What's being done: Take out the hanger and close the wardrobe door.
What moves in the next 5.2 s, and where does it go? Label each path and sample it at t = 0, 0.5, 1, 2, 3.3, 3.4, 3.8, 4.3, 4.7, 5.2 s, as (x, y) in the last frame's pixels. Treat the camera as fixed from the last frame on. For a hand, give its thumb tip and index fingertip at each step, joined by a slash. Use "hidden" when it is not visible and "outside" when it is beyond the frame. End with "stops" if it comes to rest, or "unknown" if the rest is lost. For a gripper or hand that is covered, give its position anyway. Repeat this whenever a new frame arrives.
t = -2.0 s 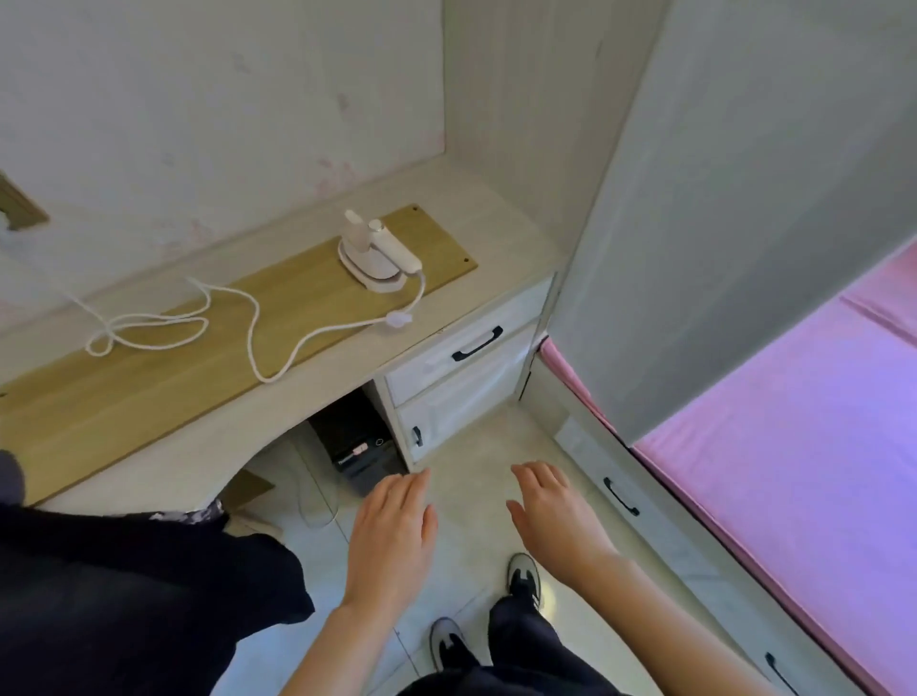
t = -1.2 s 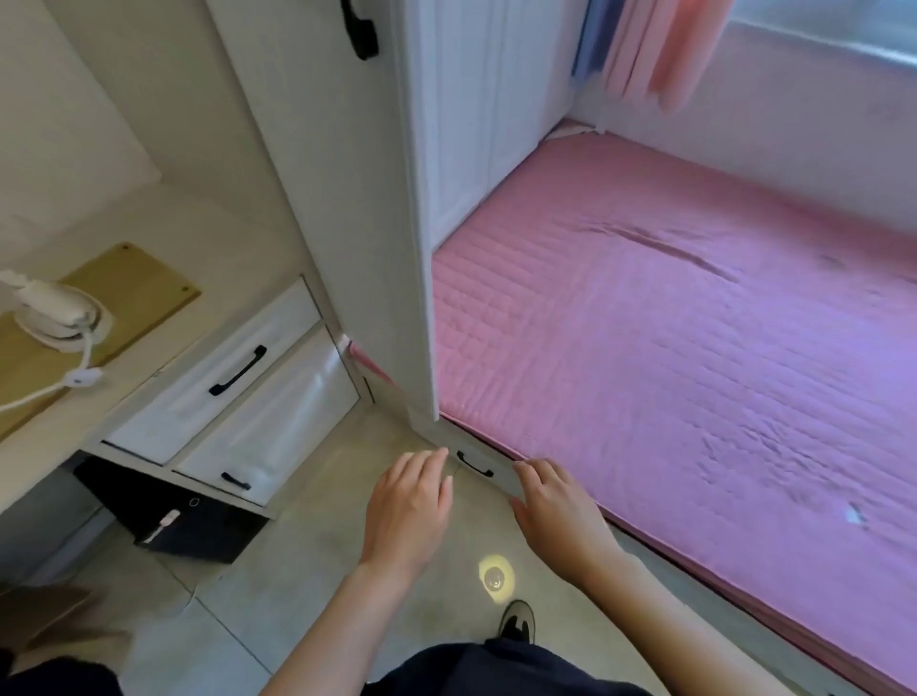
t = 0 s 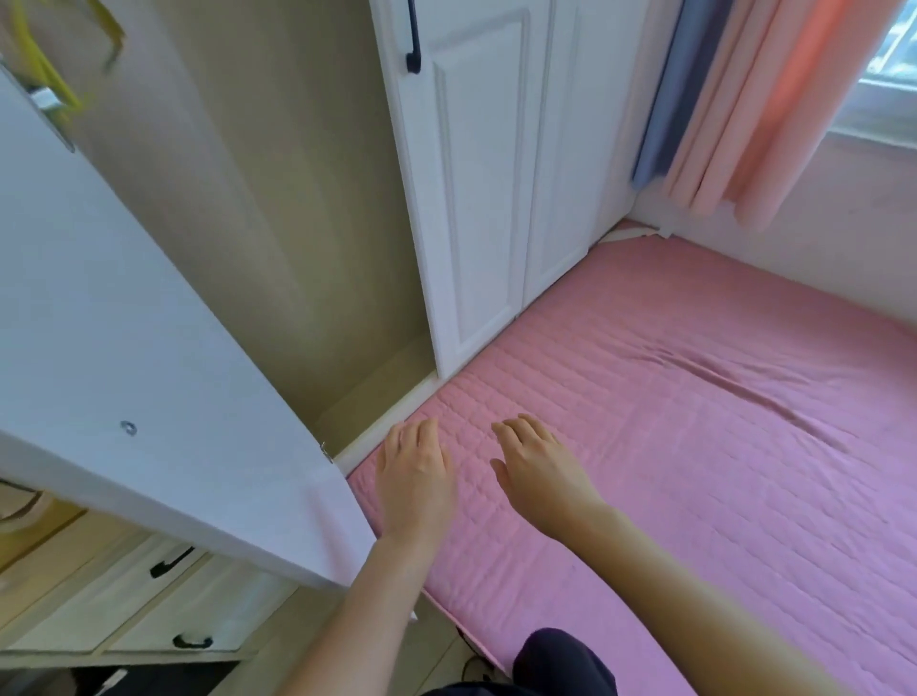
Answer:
bunch of pink and yellow hangers: (60, 50) (60, 50) (60, 50) (60, 50) (89, 50) (92, 50) (83, 10) (143, 7) (272, 107) (365, 235)
left hand: (439, 453)/(433, 428) (360, 338)/(349, 317) (193, 152)/(164, 116) (41, 18)/(65, 45) (33, 30)/(48, 24) (33, 35)/(46, 17) outside outside (229, 72)/(227, 47) (350, 243)/(359, 226)
right hand: (496, 462)/(500, 438) (418, 320)/(412, 299) (274, 163)/(261, 143) (129, 22)/(144, 35) (99, 14)/(101, 34) outside/(96, 31) outside outside (302, 81)/(297, 105) (401, 222)/(395, 243)

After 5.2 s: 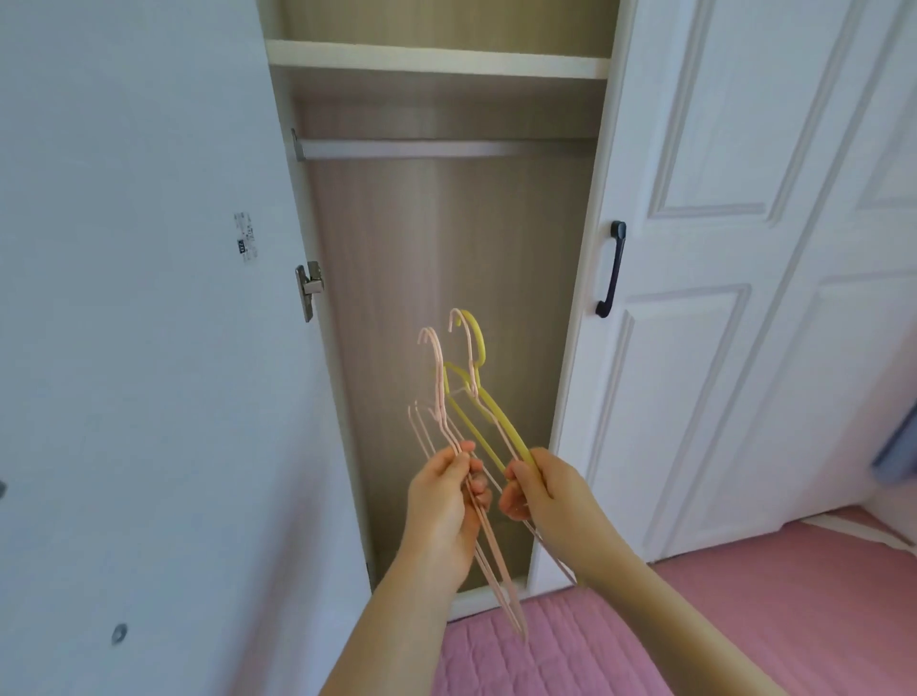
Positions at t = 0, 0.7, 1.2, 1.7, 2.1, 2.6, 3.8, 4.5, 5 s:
bunch of pink and yellow hangers: (484, 452) outside outside hidden hidden hidden outside (19, 629) (104, 495)
left hand: (463, 459)/(479, 447) outside outside unknown
right hand: (519, 462)/(503, 481) outside unknown

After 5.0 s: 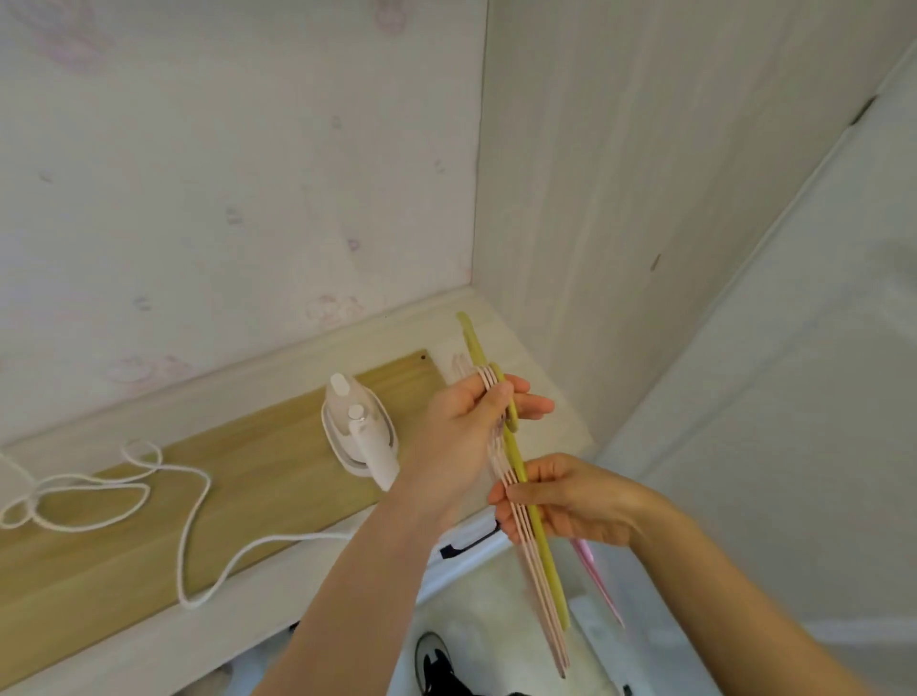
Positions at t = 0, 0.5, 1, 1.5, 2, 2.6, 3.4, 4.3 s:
bunch of pink and yellow hangers: (512, 474) (490, 397) (484, 340) (491, 353) (492, 369) (498, 365) (501, 366) (506, 375)
left hand: (504, 384)/(528, 389) (468, 339)/(488, 342) (454, 333)/(470, 328) (441, 356)/(451, 355) (427, 383)/(432, 395) (430, 391)/(436, 394) (452, 393)/(442, 379) (632, 487)/(653, 454)
right hand: (504, 496)/(486, 502) (495, 419)/(495, 436) (509, 382)/(507, 395) (506, 381)/(507, 389) (503, 398)/(502, 407) (517, 396)/(511, 402) (532, 409)/(526, 406) (706, 563)/(735, 522)

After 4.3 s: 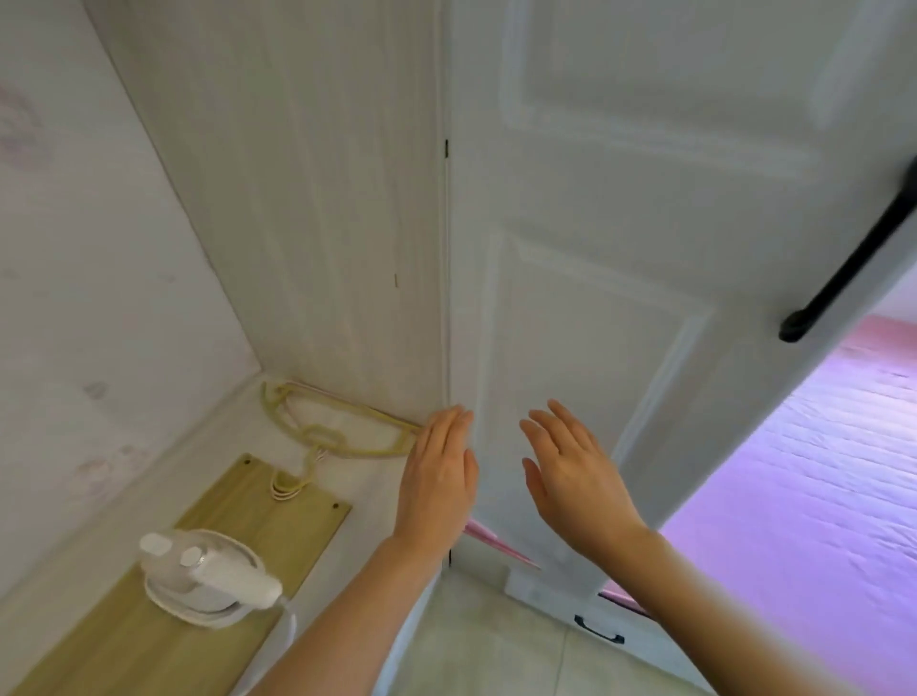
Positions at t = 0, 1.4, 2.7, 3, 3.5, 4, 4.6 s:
white wardrobe door with black handle: (645, 230) (626, 205) (536, 179) (505, 172) (450, 170) (424, 163) (396, 169)
left hand: (463, 446)/(465, 415) (825, 284)/(851, 194) (719, 184)/(717, 132) (667, 168)/(666, 126) (575, 181)/(597, 139) (549, 179)/(563, 132) (525, 172)/(538, 128)
right hand: (532, 465)/(533, 426) (780, 343)/(806, 310) (693, 212)/(696, 191) (653, 188)/(652, 168) (593, 190)/(599, 158) (552, 207)/(580, 152) (515, 213)/(533, 163)

